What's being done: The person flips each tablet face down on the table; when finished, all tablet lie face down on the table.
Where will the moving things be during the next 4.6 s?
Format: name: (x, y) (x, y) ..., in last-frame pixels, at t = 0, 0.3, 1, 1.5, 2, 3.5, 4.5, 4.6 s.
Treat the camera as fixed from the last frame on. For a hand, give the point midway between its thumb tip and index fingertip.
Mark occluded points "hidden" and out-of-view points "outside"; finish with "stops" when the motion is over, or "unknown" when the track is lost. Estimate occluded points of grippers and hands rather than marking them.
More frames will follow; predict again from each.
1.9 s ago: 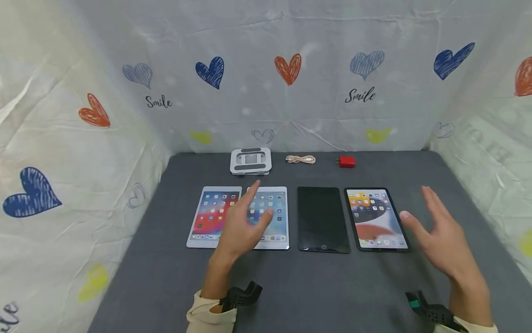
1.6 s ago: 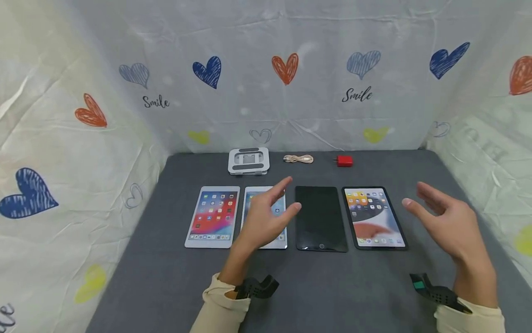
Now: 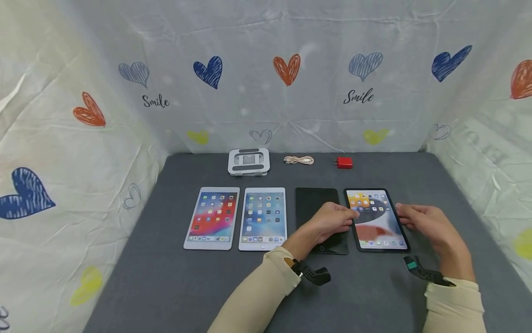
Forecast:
black-bezel tablet with silver-gray back: (377, 220) (382, 218) (392, 215) (392, 210) (385, 208) (354, 211) (379, 220) (379, 220)
left hand: (356, 215) (361, 214) (360, 204) (376, 187) (379, 179) (331, 182) (351, 199) (351, 200)
right hand: (398, 207) (403, 205) (417, 195) (416, 183) (402, 175) (369, 200) (398, 207) (398, 208)

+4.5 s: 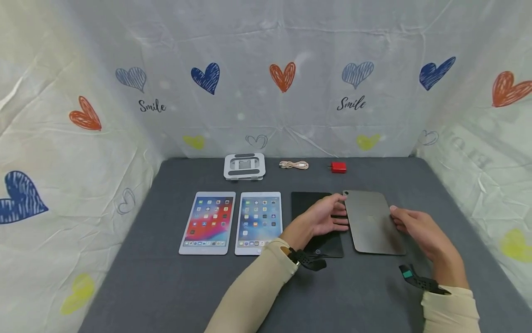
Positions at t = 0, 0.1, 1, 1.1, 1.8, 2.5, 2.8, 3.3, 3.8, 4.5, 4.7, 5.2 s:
black tablet with dark screen and space-gray back: (317, 225) (317, 225) (317, 225) (317, 225) (317, 225) (315, 224) (319, 223) (327, 222) (345, 219) (340, 217) (337, 218) (329, 216)
left hand: (345, 202) (346, 203) (295, 202) (288, 202) (289, 211) (291, 210) (293, 211) (302, 213) (315, 213) (326, 194) stops
right hand: (390, 210) (391, 210) (358, 210) (353, 210) (339, 215) (338, 211) (340, 207) (346, 206) (363, 201) (349, 192) (347, 188) (333, 185)

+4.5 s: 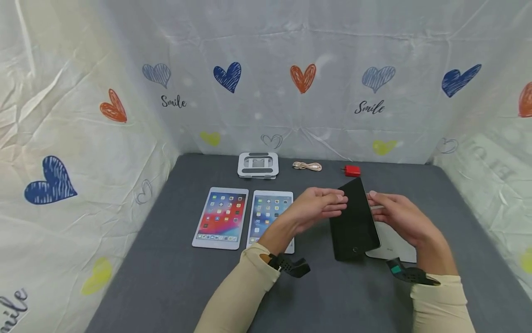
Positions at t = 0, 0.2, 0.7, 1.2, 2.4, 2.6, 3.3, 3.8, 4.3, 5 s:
black tablet with dark screen and space-gray back: (354, 220) (351, 220) (343, 218) (329, 216) (314, 222) (317, 223) (327, 224) (331, 226) stops
left hand: (341, 196) (344, 193) (342, 193) (322, 189) (292, 199) (295, 201) (304, 203) (308, 207) (289, 200) (244, 196)
right hand: (364, 195) (363, 191) (348, 188) (329, 188) (331, 213) (335, 214) (347, 214) (352, 215) (353, 212) (328, 206)

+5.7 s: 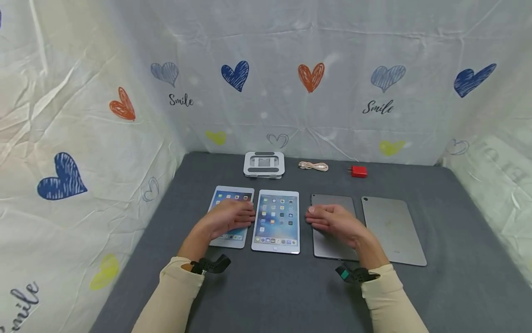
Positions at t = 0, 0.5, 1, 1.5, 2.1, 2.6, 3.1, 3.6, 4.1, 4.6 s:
white and gold tablet with blue wallpaper: (277, 221) (279, 221) (291, 217) (321, 217) (318, 213) (310, 211) (302, 208) (291, 209) (280, 214) (280, 218)
left hand: (250, 205) (256, 205) (270, 206) (293, 204) (308, 185) (305, 181) (295, 180) (277, 181) (264, 192) (263, 200)
right hand: (306, 211) (306, 209) (313, 202) (338, 201) (328, 193) (314, 188) (304, 186) (303, 199) (302, 208) (304, 210)

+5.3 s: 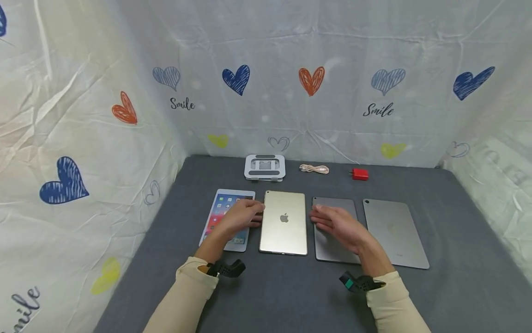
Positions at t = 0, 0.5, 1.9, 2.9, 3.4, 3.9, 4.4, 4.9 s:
white and gold tablet with red-pink wallpaper: (228, 220) (228, 220) (228, 220) (234, 221) (251, 219) (269, 219) (264, 217) (257, 215)
left hand: (262, 205) (229, 203) (195, 209) (206, 209) (221, 205) (251, 196) (262, 190) (250, 188)
right hand: (313, 208) (311, 203) (258, 211) (259, 208) (275, 204) (288, 201) (276, 197) (259, 196)

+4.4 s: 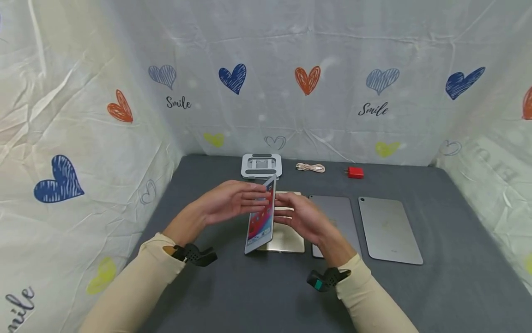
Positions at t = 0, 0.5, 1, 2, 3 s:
white and gold tablet with red-pink wallpaper: (261, 215) (254, 213) (239, 212) (228, 220) (233, 220)
left hand: (260, 189) (247, 187) (224, 184) (208, 200) (203, 197)
right hand: (273, 195) (256, 195) (247, 201) (251, 213) (293, 208)

